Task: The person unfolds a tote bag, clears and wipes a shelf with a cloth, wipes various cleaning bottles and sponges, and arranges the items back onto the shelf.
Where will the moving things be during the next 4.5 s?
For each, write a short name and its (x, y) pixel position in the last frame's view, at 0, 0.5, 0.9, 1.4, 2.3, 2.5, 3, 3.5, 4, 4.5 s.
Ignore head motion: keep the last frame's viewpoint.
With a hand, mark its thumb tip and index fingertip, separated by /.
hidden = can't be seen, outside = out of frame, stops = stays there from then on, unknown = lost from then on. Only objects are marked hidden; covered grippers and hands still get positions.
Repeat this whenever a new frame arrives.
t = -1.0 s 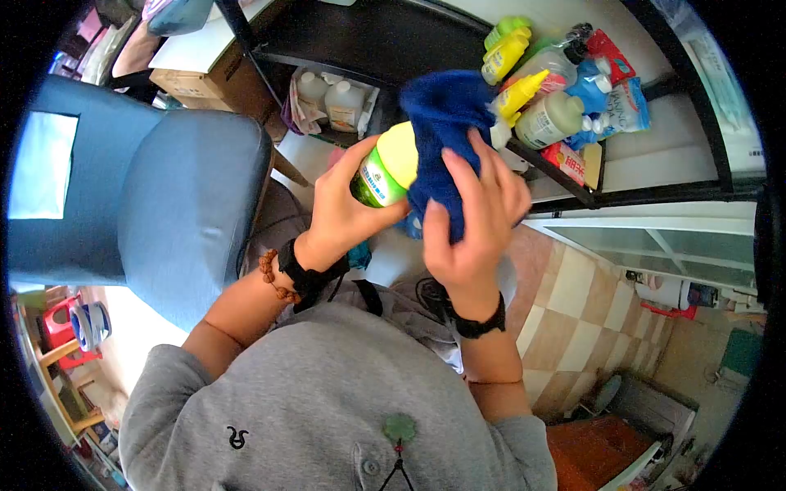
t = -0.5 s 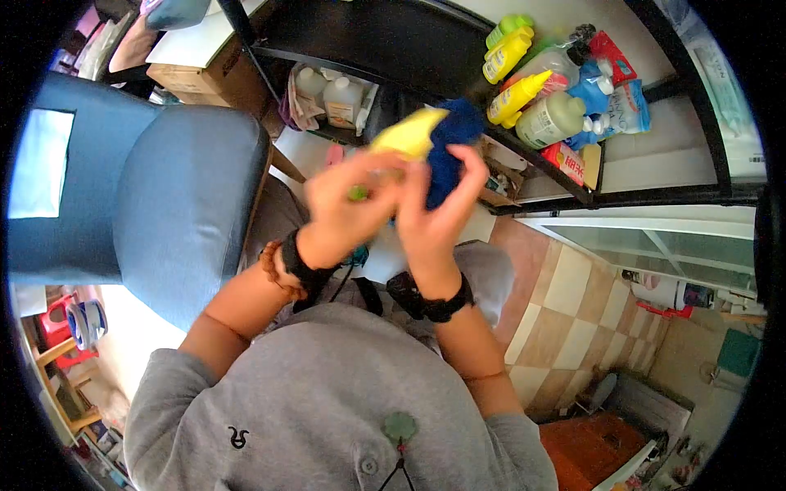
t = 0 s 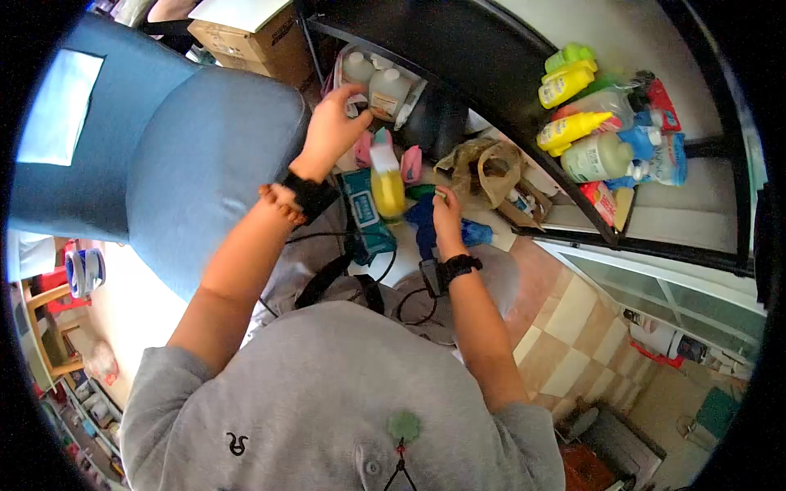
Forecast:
dark blue cloth: (425, 221) (418, 227) (432, 231) (435, 214) (435, 214) (420, 220) (434, 240) (446, 233) (409, 239) (409, 229)
large yellow detergent jug with white cap and green label: (387, 182) (404, 204) (402, 204) (414, 184) (415, 198) (402, 212) (409, 222) (422, 222) stops
left hand: (367, 113)/(358, 86) (400, 207)/(386, 191) (407, 209)/(401, 211) (422, 200)/(415, 195) (419, 221)/(421, 215) (402, 232)/(405, 227) (406, 242)/(407, 240) (417, 238)/(420, 231) (410, 233)/(401, 235) (413, 235)/(402, 218)
right hand: (433, 193)/(439, 183) (422, 205)/(421, 202) (438, 217)/(440, 212) (438, 225)/(435, 198) (430, 220)/(434, 205) (418, 227)/(418, 210) (422, 241)/(416, 236) (452, 230)/(445, 222) (431, 240)/(435, 234) (413, 237)/(429, 229)

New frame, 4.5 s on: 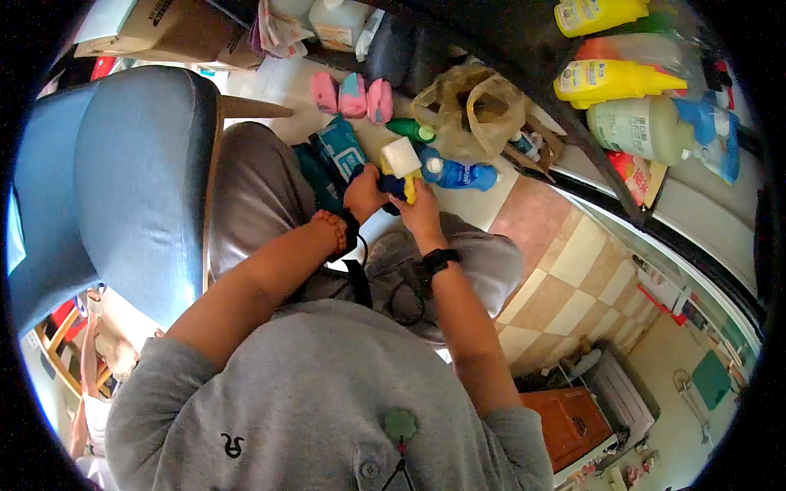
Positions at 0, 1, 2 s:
dark blue cloth: (386, 187) (356, 148) (395, 157)
large yellow detergent jug with white cap and green label: (404, 172) (487, 244) hidden
left hand: (390, 193)/(375, 173) (362, 128)/(363, 113) (381, 107)/(399, 108)
right hand: (391, 195)/(410, 182) (591, 265)/(570, 275) unknown

